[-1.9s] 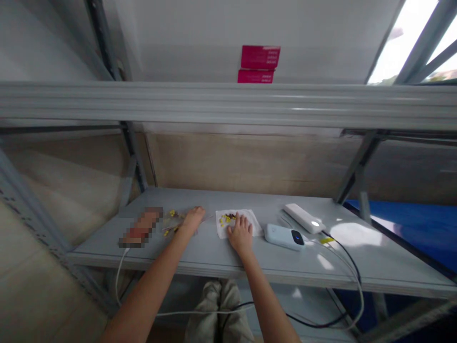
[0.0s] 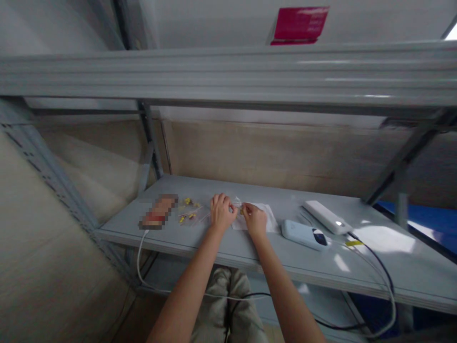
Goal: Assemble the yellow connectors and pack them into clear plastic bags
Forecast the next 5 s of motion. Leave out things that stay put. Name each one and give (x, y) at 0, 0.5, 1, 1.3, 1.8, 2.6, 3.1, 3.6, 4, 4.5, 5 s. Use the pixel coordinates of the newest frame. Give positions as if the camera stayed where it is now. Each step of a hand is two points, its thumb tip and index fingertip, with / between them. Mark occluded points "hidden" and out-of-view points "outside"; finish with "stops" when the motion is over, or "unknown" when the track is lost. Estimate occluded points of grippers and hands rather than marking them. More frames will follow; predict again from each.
clear plastic zip bag: (236, 208) (237, 209) (228, 203) (232, 207) (229, 204) (233, 208) stops
left hand: (231, 206)/(232, 204) (244, 213)/(244, 198) (234, 205)/(229, 192) (238, 212)/(236, 197) (234, 206)/(231, 195) (239, 212)/(237, 199) stops
right hand: (244, 205)/(242, 205) (248, 203)/(242, 202) (238, 216)/(237, 216) (246, 207)/(245, 208) (237, 213)/(236, 212) (244, 212)/(243, 211) (247, 208)/(246, 208) (247, 205)/(245, 206) (248, 210)/(248, 209) (248, 204)/(247, 204) (242, 205)/(239, 206)

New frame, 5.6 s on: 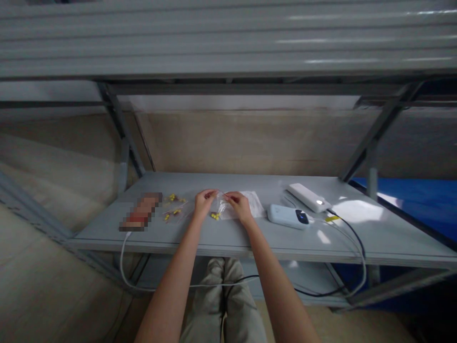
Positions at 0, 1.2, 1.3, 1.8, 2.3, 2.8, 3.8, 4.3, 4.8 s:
clear plastic zip bag: (218, 207) (221, 208) (222, 208) (224, 205) (224, 207) (225, 210) (177, 203) (179, 204) (196, 195)
small yellow connectors: (215, 216) (219, 218) (220, 219) (224, 215) (224, 215) (228, 220) hidden hidden (201, 195)
left hand: (217, 191)/(218, 191) (220, 195)/(220, 196) (220, 195)/(220, 196) (218, 192)/(218, 195) (222, 196)/(221, 197) (224, 197)/(225, 201) (184, 196)/(187, 196) (189, 210)/(188, 209) (192, 193)/(192, 194)

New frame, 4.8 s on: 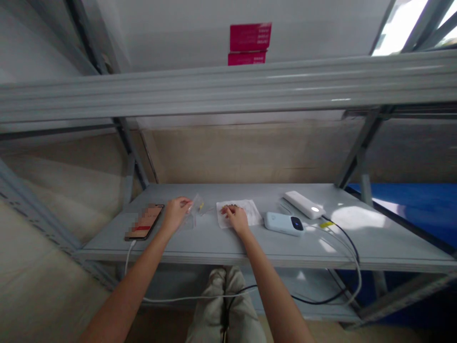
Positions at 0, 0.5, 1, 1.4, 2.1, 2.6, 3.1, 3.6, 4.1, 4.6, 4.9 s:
clear plastic zip bag: (196, 205) (210, 208) (180, 213) (177, 209) (171, 196) (172, 203) (173, 209) stops
clear plastic zip bag: hidden hidden hidden (205, 215) (205, 215) (205, 215) (206, 208) (219, 212) stops
small yellow connectors: (201, 205) (191, 206) (181, 208) (173, 209) hidden hidden hidden hidden hidden hidden hidden
left hand: (193, 203)/(193, 204) (213, 204)/(214, 205) (186, 210)/(180, 212) (198, 227)/(193, 226) (164, 193)/(164, 198) (196, 210)/(193, 209) (209, 207)/(210, 209) (221, 211)/(223, 212) (216, 212)/(218, 201) (222, 212)/(218, 198) (222, 215)/(221, 202)
right hand: (226, 208)/(222, 213) (226, 206)/(222, 206) (225, 210)/(220, 211) (225, 211)/(219, 211) (225, 211)/(219, 213) (225, 211)/(219, 213) (225, 209)/(220, 210) (223, 208)/(220, 209) (227, 207)/(224, 208) (232, 207)/(230, 205) (230, 210)/(229, 210)

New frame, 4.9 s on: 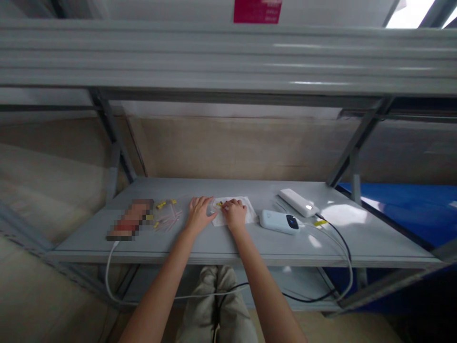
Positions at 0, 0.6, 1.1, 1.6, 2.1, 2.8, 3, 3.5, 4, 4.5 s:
right hand: (224, 207)/(223, 206) (225, 205)/(224, 206) (225, 203)/(223, 201) (225, 201)/(224, 202) (223, 201)/(222, 201) (218, 200)/(216, 201) (220, 203)/(219, 202) (215, 202)/(211, 202) (217, 201)/(216, 202) (231, 200)/(232, 201)

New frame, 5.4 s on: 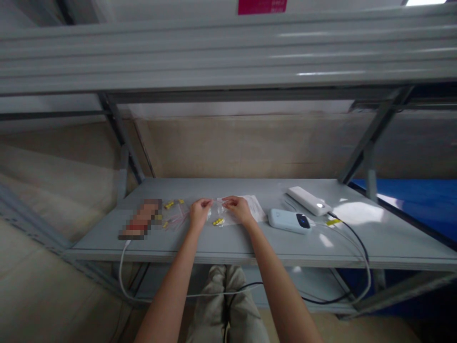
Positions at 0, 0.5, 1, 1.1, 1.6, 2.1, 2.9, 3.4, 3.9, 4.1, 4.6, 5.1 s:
clear plastic zip bag: (217, 212) (217, 215) (217, 217) (217, 216) (190, 193) (175, 209) (175, 204) stops
clear plastic zip bag: hidden hidden hidden hidden hidden (180, 218) (216, 196) (220, 198) (222, 205) stops
small yellow connectors: (218, 222) (217, 225) (216, 226) (216, 225) (194, 197) (185, 200) (170, 204) stops
left hand: (211, 202)/(212, 203) (217, 205)/(217, 206) (218, 205)/(218, 206) (216, 204)/(217, 205) (188, 189)/(192, 187) (184, 203)/(183, 206) (213, 191)/(214, 192) (219, 204)/(218, 205) (223, 204)/(225, 205) (222, 204)/(225, 205) (218, 204)/(219, 205) (226, 211)/(230, 193)

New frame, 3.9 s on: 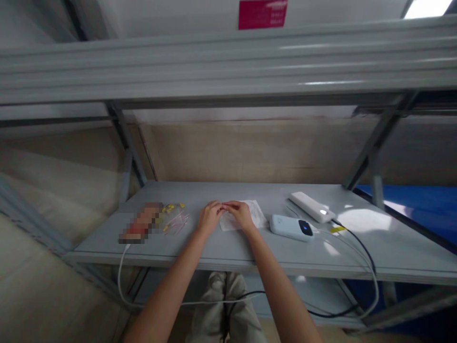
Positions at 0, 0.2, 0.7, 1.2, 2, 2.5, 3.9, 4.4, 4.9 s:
left hand: (224, 209)/(226, 210) (223, 208)/(226, 209) (218, 208)/(220, 210) (226, 216)/(231, 198) (229, 216)/(225, 200) (230, 219)/(227, 203) stops
right hand: (224, 205)/(222, 205) (225, 205)/(223, 205) (230, 208)/(227, 209) (232, 205)/(228, 205) (242, 206)/(244, 205) (241, 210)/(243, 210) (241, 210)/(241, 210) (238, 208)/(237, 208) (235, 206)/(232, 207)

